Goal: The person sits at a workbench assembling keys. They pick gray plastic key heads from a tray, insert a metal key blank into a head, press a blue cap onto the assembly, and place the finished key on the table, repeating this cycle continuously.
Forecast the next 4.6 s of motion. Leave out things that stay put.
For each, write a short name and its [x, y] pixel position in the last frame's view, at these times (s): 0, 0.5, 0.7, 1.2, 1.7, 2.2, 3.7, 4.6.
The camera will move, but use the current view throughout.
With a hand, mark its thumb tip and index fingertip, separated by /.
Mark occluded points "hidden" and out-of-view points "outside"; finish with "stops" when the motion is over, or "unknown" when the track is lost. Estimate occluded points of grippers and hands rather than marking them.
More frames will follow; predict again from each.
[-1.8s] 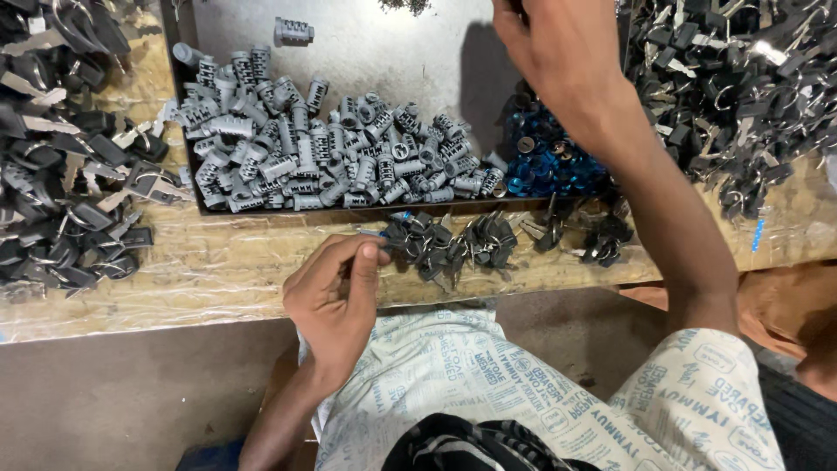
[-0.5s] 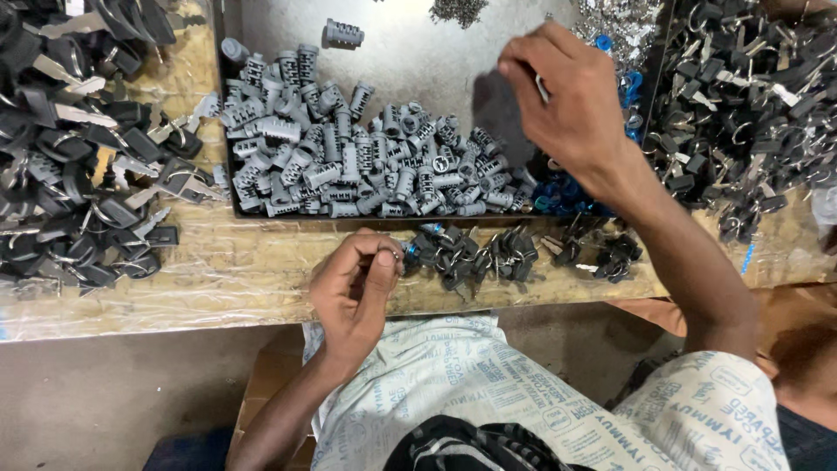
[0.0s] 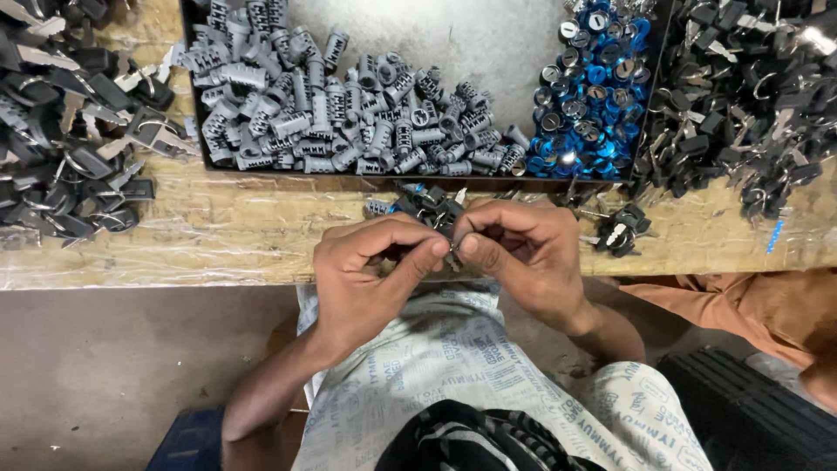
tiny metal lock part: [451, 246] hidden hidden hidden hidden hidden [392, 239] hidden
left hand: [442, 243]/[439, 243] [434, 243]/[430, 241] [377, 206]/[377, 211] [378, 208]/[376, 213] [376, 199]/[376, 203] [351, 190]/[358, 193] [387, 241]/[390, 234] [370, 219]/[368, 229]
right hand: [468, 243]/[460, 237] [467, 217]/[468, 204] [460, 28]/[454, 27] outside outside [358, 18]/[356, 8] [408, 241]/[401, 230] outside

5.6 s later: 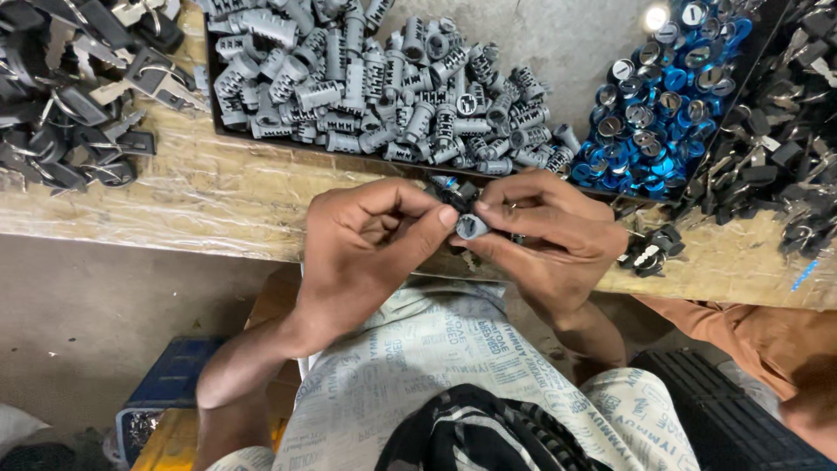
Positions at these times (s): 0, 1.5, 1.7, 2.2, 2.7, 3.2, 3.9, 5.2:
bunch of black-headed keys: [460, 196] [460, 196] [460, 196] [460, 196] [460, 196] [460, 196] [490, 222] [478, 214]
gray lock cylinder: [471, 228] [365, 233] [348, 229] [361, 229] [453, 277] [421, 266] [376, 250] [415, 246]
blue cap: hidden hidden hidden [597, 40] [461, 269] [425, 260] [378, 248] [417, 248]
left hand: [444, 219]/[447, 224] [354, 225]/[353, 213] [333, 230]/[327, 212] [350, 233]/[348, 210] [432, 274]/[448, 261] [444, 307]/[454, 288] [383, 243]/[381, 224] [414, 243]/[417, 222]
right hand: [467, 239]/[484, 207] [655, 100]/[668, 91] [650, 45]/[665, 29] [596, 30]/[619, 20] [470, 275]/[480, 259] [430, 297]/[447, 288] [479, 277]/[471, 258] [448, 233]/[454, 223]

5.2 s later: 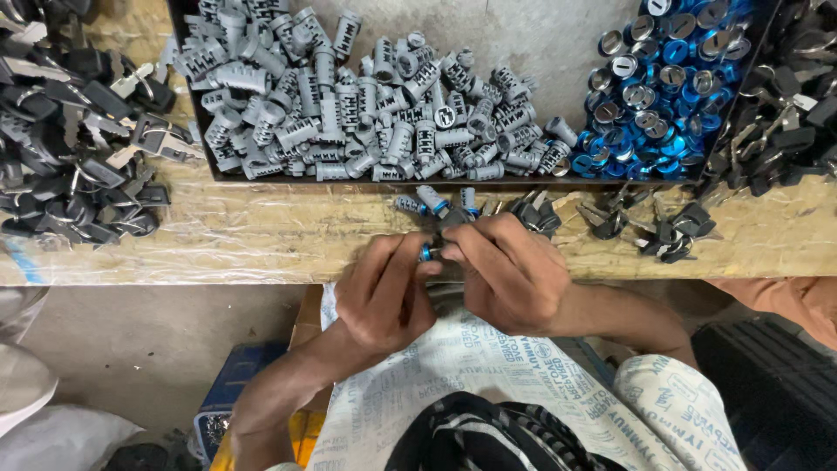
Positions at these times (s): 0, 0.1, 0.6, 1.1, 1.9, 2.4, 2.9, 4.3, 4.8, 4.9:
bunch of black-headed keys: [477, 216] [476, 216] [452, 220] [491, 233] [469, 196] [477, 212] stops
gray lock cylinder: [421, 253] [424, 249] [399, 238] [413, 243] [382, 206] [361, 234] stops
blue cap: [426, 253] [429, 246] [412, 225] [424, 226] [400, 228] [381, 230] stops
left hand: [421, 249]/[420, 229] [424, 247]/[423, 227] [425, 237]/[412, 214] [462, 233]/[442, 165] [409, 218]/[381, 159] outside [715, 456]/[723, 425] [376, 221]/[381, 221] [413, 219]/[421, 223] [429, 214]/[437, 220]
right hand: [455, 235]/[458, 226] [440, 235]/[447, 222] [442, 270]/[475, 185] [517, 191]/[468, 160] [525, 226]/[531, 180] [734, 47]/[735, 23] unknown

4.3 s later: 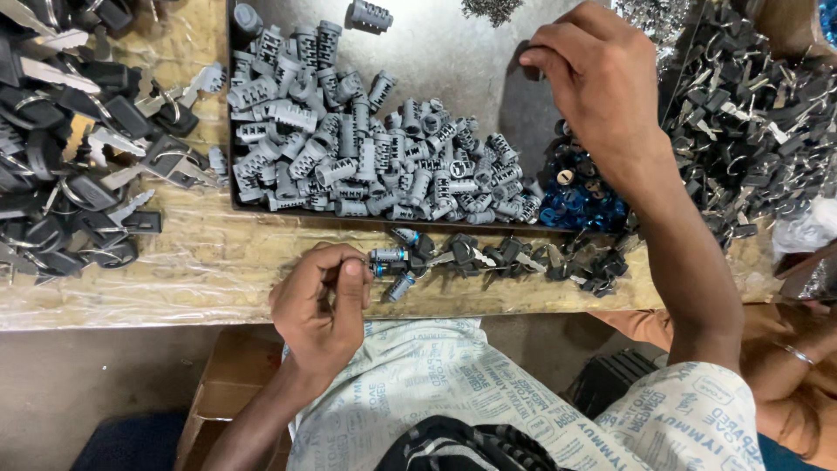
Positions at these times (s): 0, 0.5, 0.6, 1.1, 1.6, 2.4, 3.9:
tiny metal lock part: hidden hidden [428, 257] [492, 290] [490, 292] hidden [445, 276]
left hand: [355, 260]/[357, 261] [397, 259]/[404, 263] [413, 255]/[420, 260] [476, 287]/[482, 288] [479, 290]/[478, 299] [342, 238]/[345, 238] [429, 275]/[441, 277]
right hand: [534, 54]/[537, 47] [537, 152]/[531, 150] [539, 163]/[530, 165] [505, 292]/[498, 285] [499, 293]/[492, 284] [417, 19]/outside [450, 283]/[468, 276]

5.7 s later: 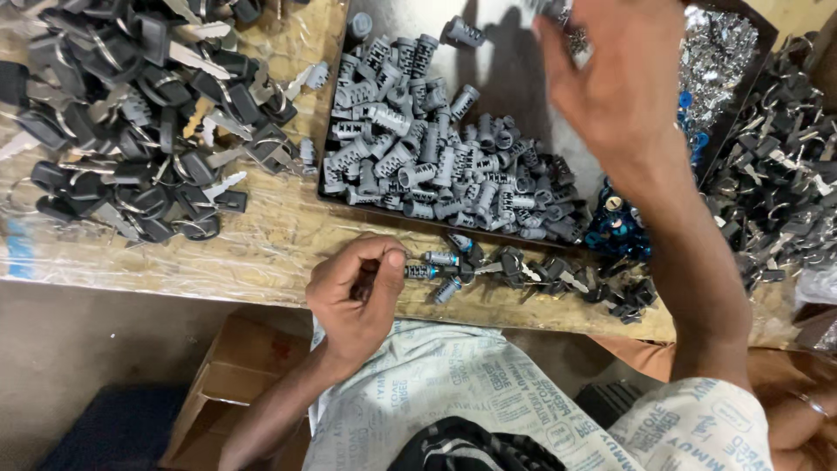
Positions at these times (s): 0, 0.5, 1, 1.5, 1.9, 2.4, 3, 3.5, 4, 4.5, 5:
gray lock cylinder: hidden [508, 291] [487, 292] [488, 289] [492, 287] [487, 280] [495, 290] [505, 298] [504, 298] [500, 300] [496, 333]
left hand: [399, 253]/[400, 249] [465, 290]/[483, 304] [472, 291]/[480, 303] [471, 281]/[473, 292] [470, 274]/[473, 290] [477, 276]/[467, 283] [475, 280]/[467, 293] [491, 295]/[480, 299] [498, 300]/[485, 304] [503, 301]/[498, 287] [515, 342]/[509, 314]

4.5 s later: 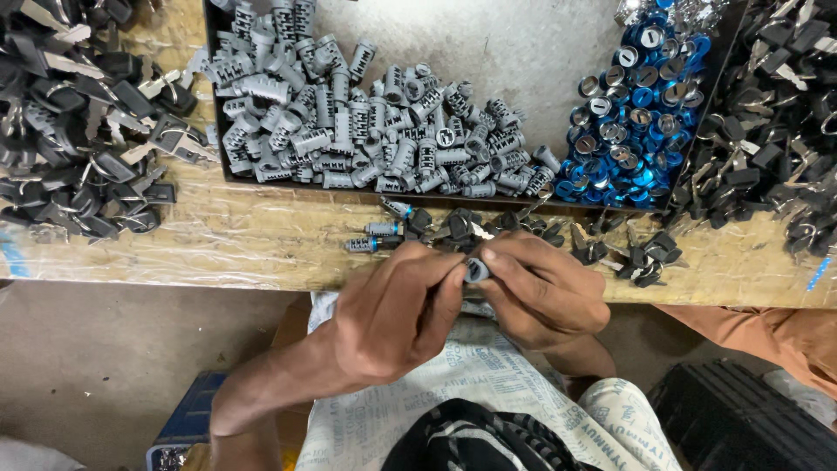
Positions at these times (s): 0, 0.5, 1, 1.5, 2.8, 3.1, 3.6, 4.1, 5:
bunch of black-headed keys: [462, 228] [462, 228] [462, 228] [462, 228] [462, 228] [460, 232] [467, 246] [473, 225] [489, 240]
gray lock cylinder: [475, 270] [447, 303] [359, 258] [341, 243] [441, 313] [383, 272] [402, 255] [404, 255] [405, 236]
blue cap: hidden hidden hidden [561, 71] [448, 309] [391, 271] [406, 251] [411, 254] [417, 237]
left hand: [460, 269]/[449, 254] [468, 312]/[448, 281] [352, 257]/[345, 243] [331, 242]/[325, 231] [458, 309]/[468, 296] [399, 273]/[399, 258] [404, 255]/[418, 242] [395, 252]/[405, 233] [382, 237]/[381, 225]
right hand: [482, 278]/[490, 254] [444, 308]/[479, 289] [615, 91]/[622, 81] [595, 99]/[588, 64] [456, 320]/[460, 310] [477, 266]/[462, 235] [483, 241]/[482, 239] [441, 252]/[442, 245] outside

